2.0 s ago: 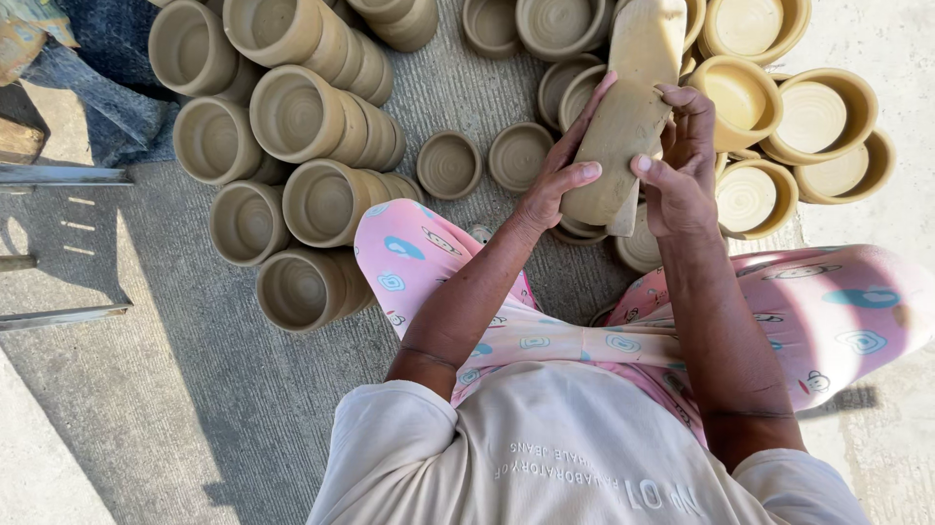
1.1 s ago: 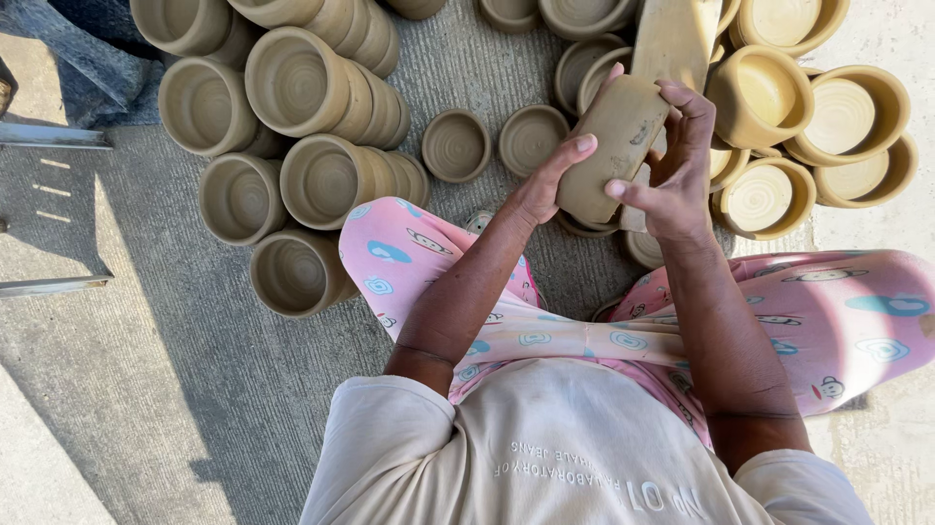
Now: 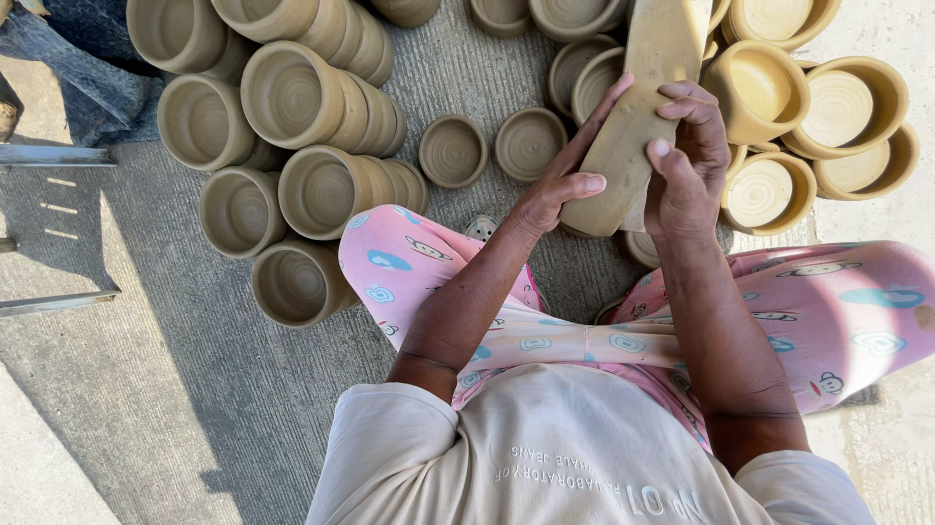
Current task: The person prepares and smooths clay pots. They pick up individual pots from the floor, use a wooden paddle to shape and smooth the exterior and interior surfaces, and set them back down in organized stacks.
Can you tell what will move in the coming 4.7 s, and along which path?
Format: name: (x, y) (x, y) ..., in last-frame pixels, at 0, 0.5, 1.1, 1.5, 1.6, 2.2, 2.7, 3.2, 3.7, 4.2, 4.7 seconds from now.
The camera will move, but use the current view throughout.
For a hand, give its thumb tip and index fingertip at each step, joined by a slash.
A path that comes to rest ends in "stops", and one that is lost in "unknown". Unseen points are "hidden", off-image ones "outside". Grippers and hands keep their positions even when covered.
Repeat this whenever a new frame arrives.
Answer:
wide shallow clay pot: (619, 157) (619, 158) (624, 160) (584, 111) (554, 98) (506, 80) (517, 82) (525, 97) (529, 110) (562, 88) (541, 104)
wooden paddle: (666, 58) (666, 58) (666, 58) (666, 58) (660, 72) (624, 82) (592, 55) (522, 77) (509, 87) (488, 124) (518, 83)
left hand: (597, 182)/(617, 78) (583, 150)/(604, 84) (602, 188)/(622, 86) (533, 146)/(556, 52) (472, 118)/(521, 52) (421, 103)/(477, 49) (437, 96)/(498, 51) (444, 101)/(502, 58) (450, 96)/(510, 57) (463, 108)/(524, 70) (456, 90)/(515, 52)
right hand: (648, 154)/(668, 117) (609, 224)/(670, 76) (678, 126)/(695, 99) (616, 127)/(626, 103) (605, 147)/(643, 117) (655, 179)/(687, 109) (642, 215)/(667, 129) (621, 211)/(623, 132) (619, 209)/(614, 140) (623, 233)/(598, 176) (640, 204)/(614, 139)

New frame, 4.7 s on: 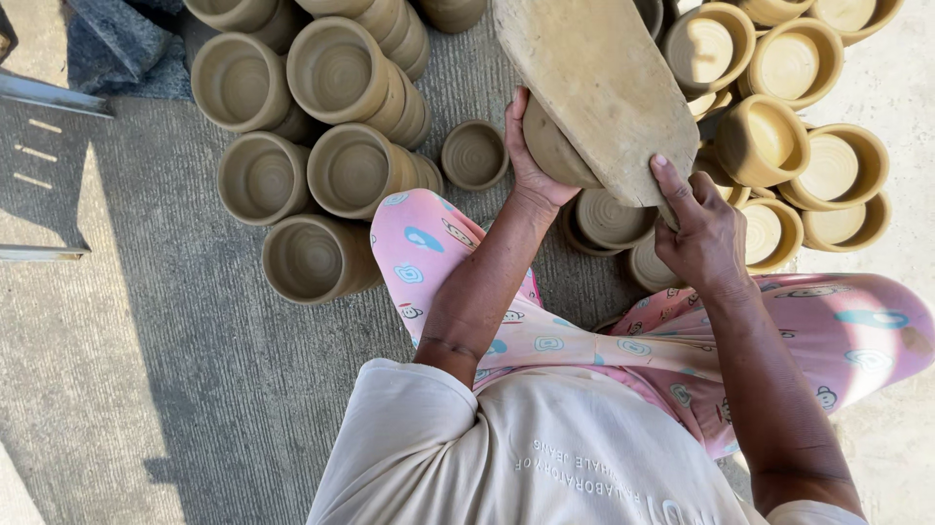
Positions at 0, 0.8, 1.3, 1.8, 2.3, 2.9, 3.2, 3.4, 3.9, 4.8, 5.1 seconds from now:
wide shallow clay pot: (589, 120) (601, 103) (606, 109) (599, 113) (564, 92) (637, 145) (642, 149) (654, 157) (666, 156) (605, 176) (602, 177)
wooden paddle: (596, 88) (721, 113) (600, 133) (660, 104) (645, 208) (632, 240) stops
left hand: (513, 93)/(573, 69) (504, 99)/(594, 72) (515, 106)/(583, 83) (522, 91)/(592, 71) (478, 89)/(536, 51) (570, 107)/(633, 104) (599, 135)/(642, 90) (616, 164)/(656, 83) (577, 133)/(609, 80) (462, 97)/(480, 39) (469, 104)/(493, 41)
right hand: (668, 224)/(662, 158) (713, 254)/(766, 187) (697, 266)/(674, 202) (690, 227)/(702, 150) (617, 296)/(654, 253) (614, 240)/(731, 99) (616, 217)/(732, 85) (684, 152)/(749, 81) (771, 175)/(728, 102) (699, 206)/(699, 135) (743, 211)/(702, 121)

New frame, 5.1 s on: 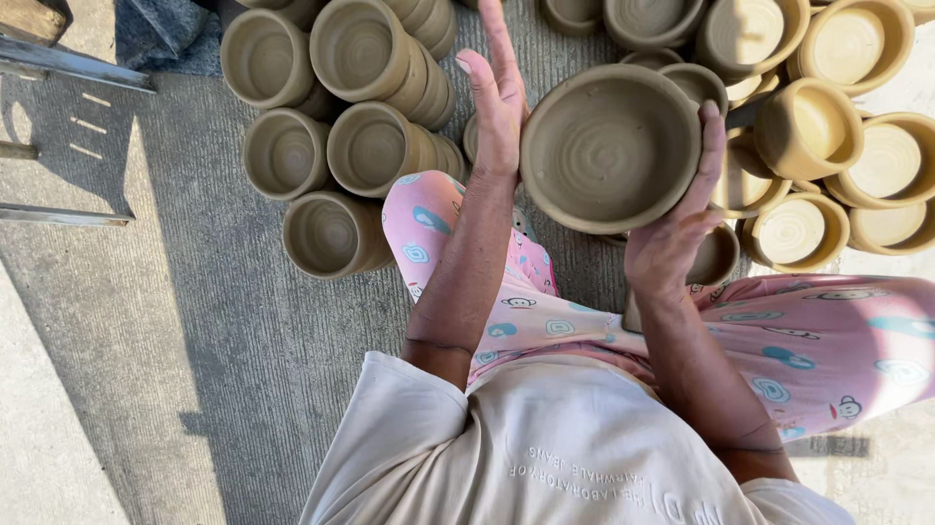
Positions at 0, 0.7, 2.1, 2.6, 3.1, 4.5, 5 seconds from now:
wide shallow clay pot: (611, 149) (650, 105) outside outside outside hidden hidden
clay pot with rough base: (681, 44) (681, 44) (681, 44) (681, 44) (681, 44) (784, 62) (742, 138)
left hand: (471, 72)/(501, 2) (614, 147)/(599, 48) outside outside outside (786, 55)/(787, 64) (733, 147)/(743, 161)
right hand: (760, 186)/(724, 86) (814, 92)/(721, 52) outside outside unknown

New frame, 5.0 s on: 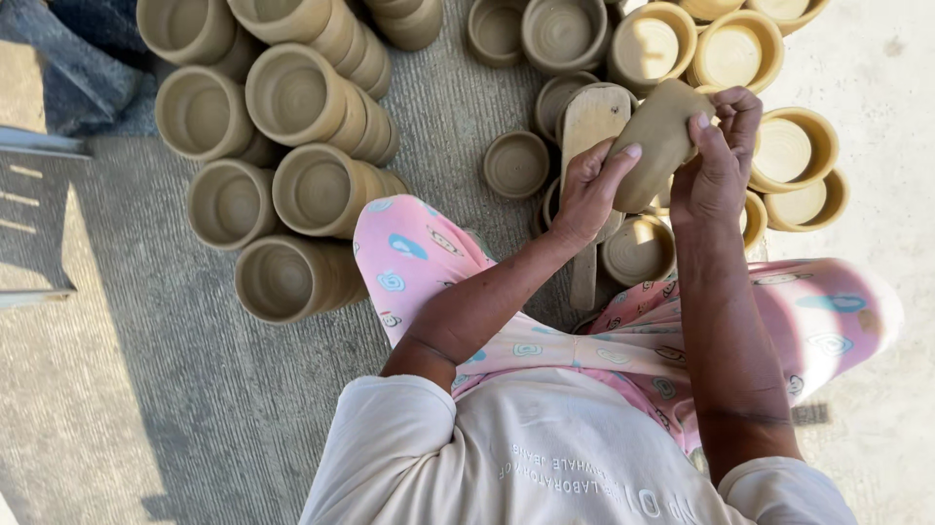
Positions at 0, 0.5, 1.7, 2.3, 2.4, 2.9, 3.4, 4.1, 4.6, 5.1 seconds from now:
clay pot with rough base: (657, 144) (635, 123) (584, 149) (605, 166) (605, 157) (584, 147) (601, 146) (586, 157) (597, 155) (510, 94)
left hand: (634, 147)/(646, 159) (599, 151)/(598, 163) (553, 123)/(583, 84) (587, 176)/(600, 98) (587, 173)/(597, 92) (562, 136)/(578, 85) (582, 168)/(593, 88) (575, 158)/(586, 92) (564, 167)/(586, 106) (434, 115)/(490, 74)
right hand: (696, 123)/(723, 101) (646, 166)/(654, 89) (570, 226)/(627, 102) (648, 138)/(665, 114) (654, 145)/(665, 100) (569, 216)/(630, 108) (641, 153)/(661, 93) (589, 194)/(638, 117) (654, 120)/(662, 92) (580, 275)/(606, 227)

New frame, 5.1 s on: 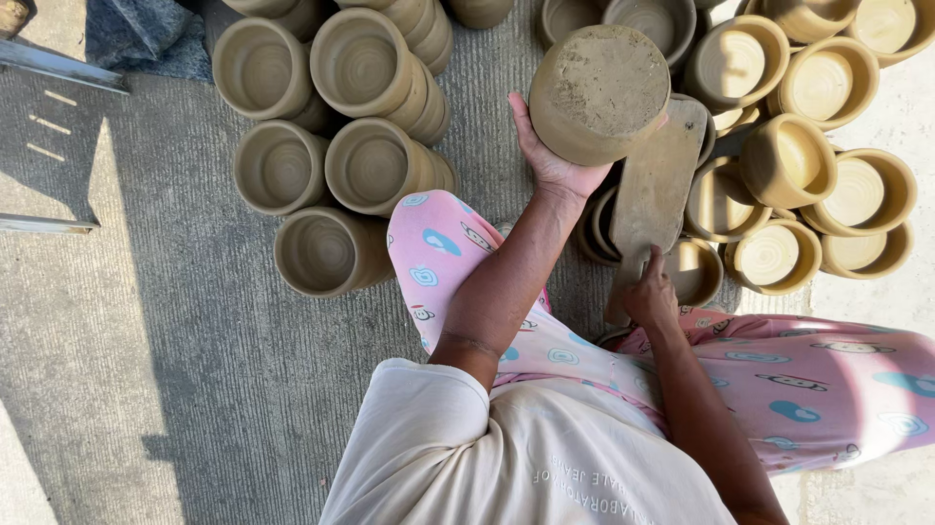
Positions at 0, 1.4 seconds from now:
wooden paddle: (657, 182) (622, 118)
clay pot with rough base: (600, 93) (606, 133)
left hand: (507, 102)/(573, 66) (533, 100)/(596, 77)
right hand: (617, 286)/(653, 241) (695, 241)/(714, 161)

